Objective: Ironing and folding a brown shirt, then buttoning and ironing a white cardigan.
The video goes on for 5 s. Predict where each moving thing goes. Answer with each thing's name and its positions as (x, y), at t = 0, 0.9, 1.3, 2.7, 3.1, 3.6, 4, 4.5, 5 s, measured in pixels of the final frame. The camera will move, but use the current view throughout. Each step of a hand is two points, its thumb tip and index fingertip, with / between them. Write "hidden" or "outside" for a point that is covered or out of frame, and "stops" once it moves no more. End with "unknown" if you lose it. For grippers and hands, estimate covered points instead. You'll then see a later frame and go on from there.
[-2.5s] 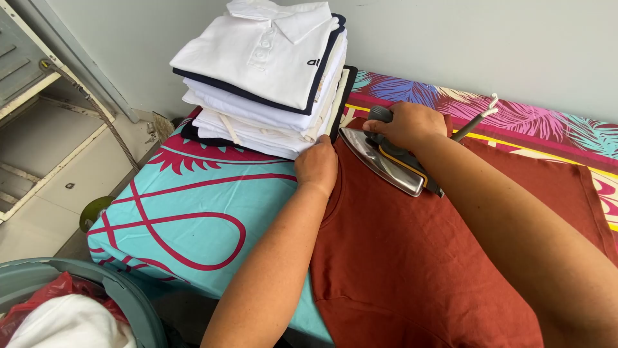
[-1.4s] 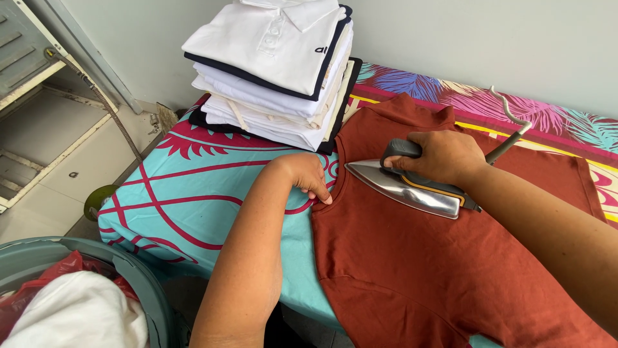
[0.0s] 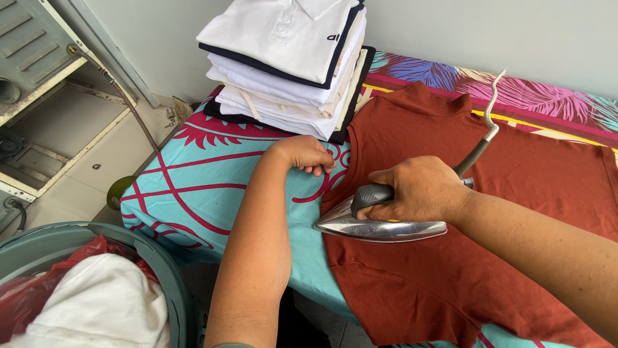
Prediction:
grey and steel clothes iron: (388, 215) (405, 238) (447, 243) (615, 300) (616, 299) outside (594, 227) (564, 174) outside
right hand: (366, 213)/(383, 199) (375, 234)/(392, 222) (407, 238)/(426, 226) (560, 301)/(595, 303) (565, 297)/(612, 297) (549, 209)/(588, 221) (517, 215)/(554, 220) (507, 146)/(541, 150) (591, 133)/outside

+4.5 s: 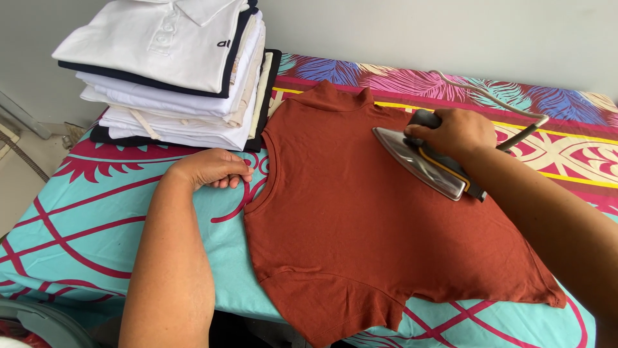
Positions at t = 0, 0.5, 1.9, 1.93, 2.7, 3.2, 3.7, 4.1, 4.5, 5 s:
grey and steel clothes iron: (432, 159) (486, 146) (571, 154) stops
rust-brown T-shirt: (381, 205) (381, 205) (381, 205) (381, 205) (392, 205) (400, 180) (397, 173) (399, 173) (390, 170) (398, 170)
left hand: (250, 176)/(249, 180) (251, 169)/(247, 181) (252, 180)/(240, 183) (261, 187)/(248, 189) (302, 311)/(314, 308) (300, 190)/(307, 190) (280, 160)/(280, 164) (263, 208)/(266, 191) (255, 210)/(259, 196) (315, 202)/(313, 186)
right hand: (406, 134)/(433, 133) (467, 113)/(497, 121) (504, 268)/(518, 267) (507, 279)/(520, 276) (526, 294)/(519, 281) (529, 212)/(522, 209) (528, 197)/(529, 173) (515, 216)/(529, 184) (524, 237)/(522, 199) (510, 209)/(508, 197)

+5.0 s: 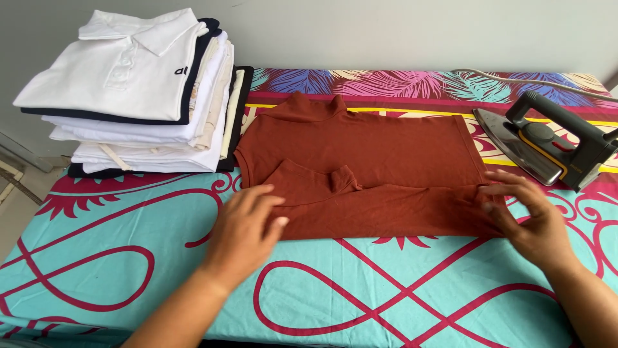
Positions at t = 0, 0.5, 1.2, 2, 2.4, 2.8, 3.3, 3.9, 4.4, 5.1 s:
rust-brown T-shirt: (365, 176) (365, 176) (365, 176) (361, 177) (367, 178) (374, 205) (372, 214) (372, 211) (382, 211) (383, 214)
left hand: (283, 219)/(280, 202) (371, 227)/(366, 187) (302, 228)/(272, 181) (228, 242)/(243, 227) (236, 236)/(241, 234) (223, 279)/(231, 276) (227, 275)/(219, 279) (268, 246)/(265, 238) (300, 164)/(284, 140) (294, 121)/(288, 118)
right hand: (485, 206)/(481, 194) (390, 228)/(376, 195) (439, 208)/(439, 174) (512, 240)/(493, 224) (506, 231)/(501, 222) (540, 275)/(532, 263) (502, 251)/(492, 239) (443, 246)/(427, 211) (445, 165)/(441, 145) (467, 156)/(464, 145)

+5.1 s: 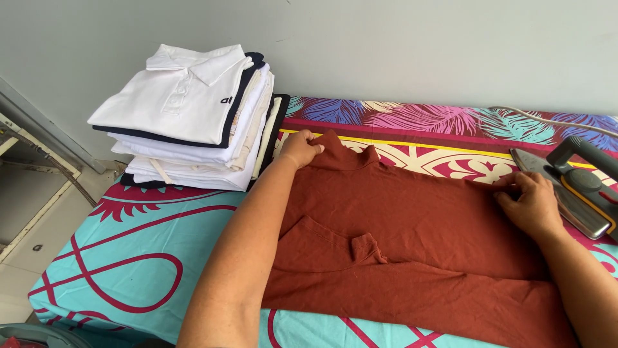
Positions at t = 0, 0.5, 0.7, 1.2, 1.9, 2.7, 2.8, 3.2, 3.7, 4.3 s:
rust-brown T-shirt: (406, 246) (398, 258) (398, 263) (389, 263) (392, 255) (384, 260) (384, 260) (390, 256) (385, 258) (385, 258)
left hand: (323, 147)/(318, 143) (301, 186)/(303, 181) (298, 216)/(299, 211) (245, 192)/(261, 189) (306, 235)/(301, 226) (294, 218)/(297, 217) (275, 202)/(277, 198) (273, 195)/(269, 182) (315, 240)/(316, 200) (314, 260)/(316, 203)
right hand: (501, 195)/(498, 184) (528, 223)/(530, 219) (531, 241)/(526, 233) (490, 222)/(487, 222) (377, 229)/(376, 215) (371, 244)/(365, 231) (365, 249)/(360, 238) (373, 260)/(351, 238) (395, 221)/(379, 210) (418, 252)/(407, 219)

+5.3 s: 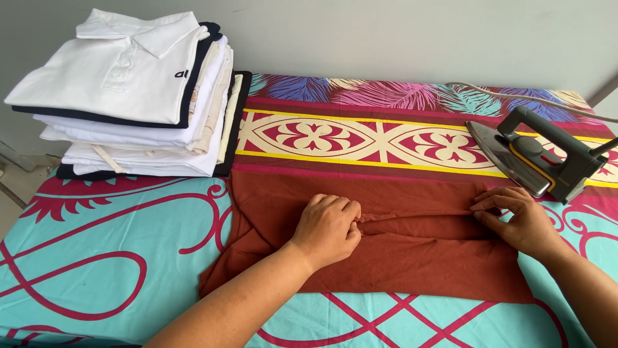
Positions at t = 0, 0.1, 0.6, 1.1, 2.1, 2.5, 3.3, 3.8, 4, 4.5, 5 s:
grey and steel clothes iron: (529, 157) (529, 157) (529, 157) (529, 157) (514, 158) (441, 188) (404, 188) (366, 185) (370, 185) (434, 212) (456, 269)
left hand: (353, 223)/(353, 222) (367, 230)/(353, 226) (365, 229)/(360, 230) (375, 239)/(371, 225) (351, 217)/(315, 175) (349, 216)/(313, 175) (244, 172)/(243, 161) (243, 174)/(240, 164) stops
right hand: (477, 217)/(470, 211) (477, 215)/(471, 212) (472, 237)/(476, 238) (444, 232)/(446, 199) (489, 120)/(524, 136) (417, 172)/(444, 174) (381, 171)/(412, 175) (344, 172)/(366, 167) (346, 172)/(368, 165) (410, 185)/(446, 190) (434, 256)/(469, 253)

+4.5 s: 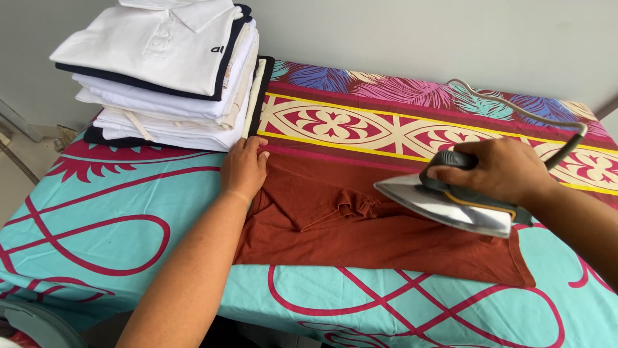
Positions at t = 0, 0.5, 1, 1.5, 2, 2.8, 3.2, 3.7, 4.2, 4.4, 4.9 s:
grey and steel clothes iron: (454, 197) (468, 254) (432, 249) (427, 253) (404, 259) (484, 237) (437, 179) (446, 152) (446, 124) (445, 119) (457, 115)
right hand: (433, 171)/(465, 179) (448, 240)/(481, 240) (412, 234)/(439, 233) (414, 244)/(442, 241) (386, 253)/(412, 246) (471, 216)/(481, 206) (415, 163)/(434, 158) (425, 134)/(451, 137) (428, 92)/(457, 108) (428, 88)/(457, 105) (477, 151)/(480, 155)

